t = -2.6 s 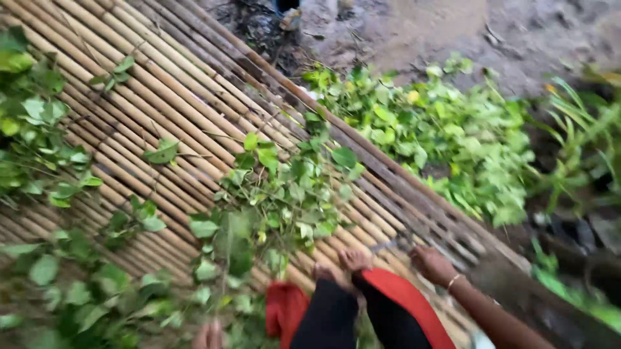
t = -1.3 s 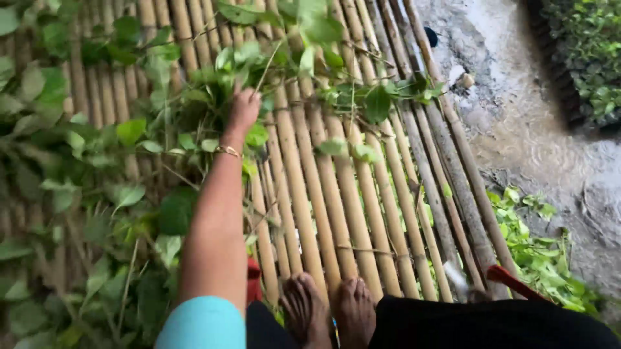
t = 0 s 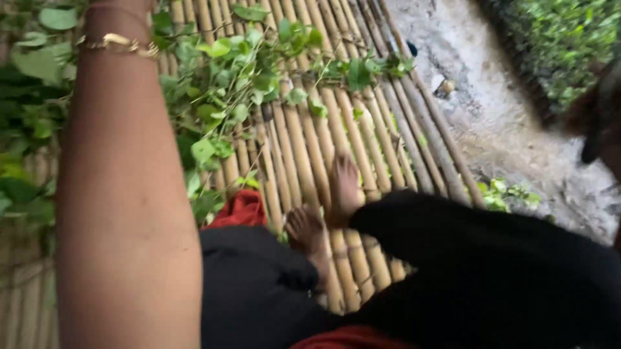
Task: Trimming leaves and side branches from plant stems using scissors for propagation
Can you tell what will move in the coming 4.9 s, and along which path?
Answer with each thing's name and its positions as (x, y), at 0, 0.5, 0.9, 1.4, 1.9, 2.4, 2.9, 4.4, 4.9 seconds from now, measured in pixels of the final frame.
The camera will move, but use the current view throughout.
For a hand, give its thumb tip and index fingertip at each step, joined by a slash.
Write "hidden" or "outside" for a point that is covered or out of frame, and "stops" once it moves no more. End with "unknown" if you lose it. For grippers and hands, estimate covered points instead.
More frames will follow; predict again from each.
black-handled scissors: hidden (524, 122) (508, 110) (501, 122) (507, 118) (507, 127) (480, 134) (466, 117) (509, 118)
long stem with broad leaves at its tip: hidden outside (434, 43) (462, 74) (464, 95) (471, 91) (435, 84) (445, 89) (464, 87)

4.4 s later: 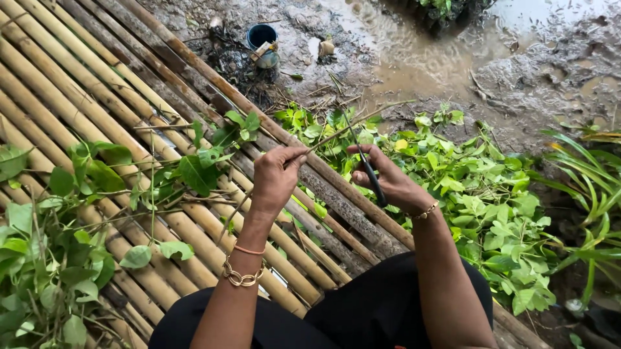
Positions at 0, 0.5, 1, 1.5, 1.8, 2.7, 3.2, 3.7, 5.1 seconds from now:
black-handled scissors: (365, 163) (410, 138) (406, 161) (357, 167) (360, 166) (346, 178) (359, 174) (396, 115) (385, 129)
long stem with broad leaves at its tip: (325, 142) (344, 125) (322, 131) (338, 137) (342, 133) (271, 138) (275, 138) (248, 128) hidden
left hand: (304, 158)/(310, 152) (283, 164)/(291, 155) (286, 161)/(293, 156) (300, 164)/(308, 159) (303, 163)/(312, 159) (276, 137)/(268, 137) (293, 139)/(286, 141) (265, 139)/(259, 129) (347, 168)/(351, 174)
right hand: (349, 175)/(348, 150) (400, 141)/(393, 136) (386, 155)/(386, 144) (345, 180)/(341, 162) (348, 177)/(344, 168) (352, 184)/(334, 180) (345, 172)/(340, 159) (382, 136)/(388, 118) (359, 140)/(373, 114)

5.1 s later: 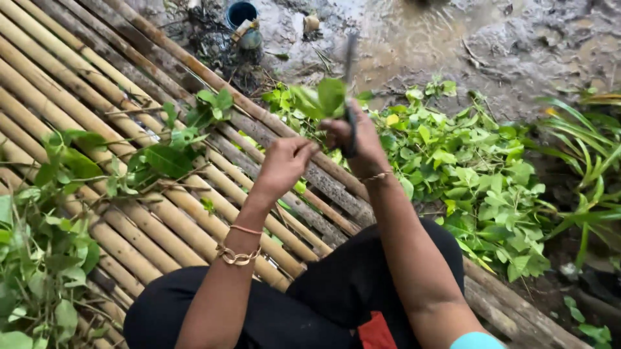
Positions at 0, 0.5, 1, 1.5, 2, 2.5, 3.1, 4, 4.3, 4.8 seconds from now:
black-handled scissors: (349, 105) (401, 89) (335, 143) (319, 154) (356, 121) (350, 111) (329, 113) (367, 106) (362, 108) (336, 123)
thin green stem with light green leaves: (322, 121) (326, 102) (291, 82) (315, 86) (330, 86) (275, 111) hidden hidden hidden hidden
short green sprig with small leaves: hidden hidden hidden hidden hidden hidden hidden hidden (164, 147) (250, 169)
left hand: (315, 147)/(320, 153) (269, 142)/(276, 135) (258, 130)/(264, 124) (276, 131)/(282, 129) (276, 142)/(281, 136) (280, 128)/(284, 126) (316, 131)/(312, 124) (160, 153)/(158, 147) (151, 162)/(153, 159) (236, 140)/(238, 130)
right hand: (324, 117)/(337, 90) (378, 91)/(388, 90) (324, 155)/(323, 138) (309, 167)/(303, 145) (341, 130)/(340, 114) (340, 119)/(339, 109) (313, 145)/(319, 115) (350, 125)/(368, 103) (339, 129)/(360, 103) (320, 140)/(323, 114)

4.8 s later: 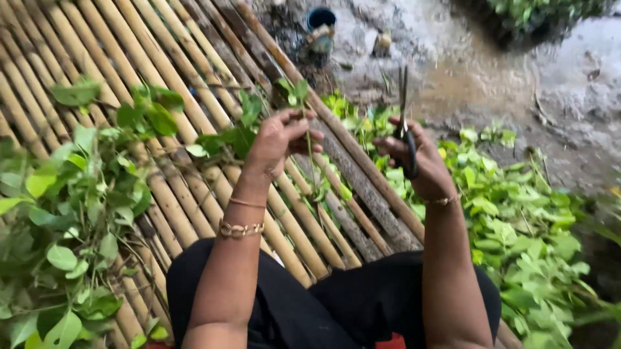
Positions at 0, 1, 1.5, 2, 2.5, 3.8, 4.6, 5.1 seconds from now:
black-handled scissors: (404, 128) (381, 137) (395, 132) (427, 124) (428, 124) (408, 134) (400, 132) (402, 127)
short green sprig with small leaves: (310, 150) (340, 115) (338, 131) hidden hidden hidden hidden hidden
straight bare green stem: hidden hidden hidden hidden hidden (255, 118) (287, 118) (293, 115)
left hand: (306, 121)/(309, 111) (328, 127)/(338, 120) (333, 141)/(342, 142) (273, 120)/(271, 104) (234, 148)/(230, 146) (245, 97)/(245, 86) (276, 97)/(275, 91) (284, 95)/(286, 89)
right hand: (385, 139)/(391, 117) (372, 152)/(365, 125) (375, 146)/(378, 122) (413, 137)/(429, 120) (408, 140)/(428, 116) (384, 149)/(400, 127) (381, 147)/(390, 122) (388, 138)/(389, 118)

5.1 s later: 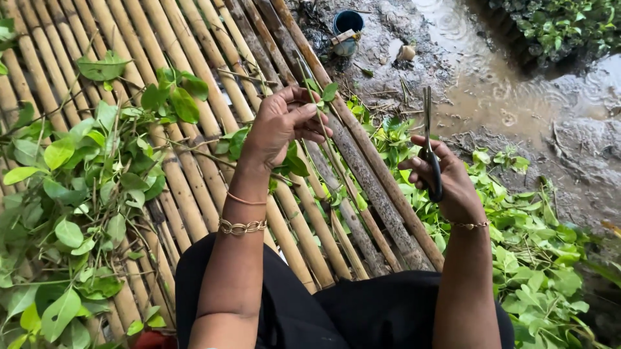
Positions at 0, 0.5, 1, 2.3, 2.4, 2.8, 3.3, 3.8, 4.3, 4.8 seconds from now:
black-handled scissors: (429, 150) (430, 149) (404, 154) (392, 163) (394, 159) (397, 158) (397, 155) (402, 150) (429, 157) (450, 141)
straight bare green stem: (321, 126) (327, 124) (332, 118) (332, 99) (334, 104) (345, 110) (350, 111) (334, 106) (329, 112) hidden
left hand: (316, 104)/(318, 98) (321, 106)/(325, 99) (331, 103)/(327, 100) (310, 92)/(300, 95) (319, 97)/(309, 99) (333, 103)/(322, 104) (340, 105)/(330, 106) (333, 101)/(326, 102) (331, 120)/(327, 106) (225, 128)/(233, 136)
right hand: (413, 160)/(415, 139) (413, 159)/(413, 138) (385, 177)/(386, 145) (398, 169)/(374, 158) (399, 166)/(374, 154) (404, 161)/(377, 152) (405, 159)/(377, 151) (409, 158)/(391, 163) (425, 151)/(433, 134) (426, 152)/(445, 132)

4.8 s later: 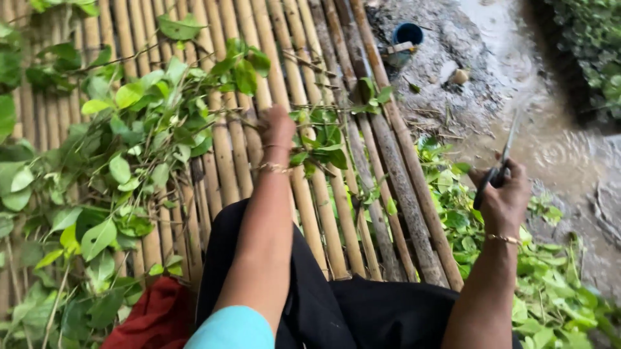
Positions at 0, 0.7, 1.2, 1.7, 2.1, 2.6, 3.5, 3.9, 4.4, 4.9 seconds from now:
black-handled scissors: (501, 167) (494, 167) (497, 164) (536, 174) (544, 175) (531, 168) (565, 180) (527, 161) (515, 159) (514, 156)
long bare brownish stem: hidden (243, 109) (394, 99) (460, 167) (464, 168) (472, 163) (464, 163) (429, 124) (422, 128) (415, 121)
left hand: (276, 111)/(281, 121) (201, 96)/(199, 100) (300, 138)/(314, 129) (380, 168)/(386, 174) (379, 171)/(385, 176) (411, 177)/(418, 177) (395, 166)/(402, 165) (405, 147)/(409, 146) (406, 144)/(411, 145) (407, 136)/(410, 137)
right hand: (473, 173)/(497, 158) (469, 175)/(492, 158) (470, 168)/(487, 150) (506, 166)/(524, 161) (511, 165)/(535, 161) (495, 165)/(520, 153) (538, 165)/(560, 161) (500, 161)/(513, 148) (497, 160)/(499, 146) (501, 158)/(498, 145)

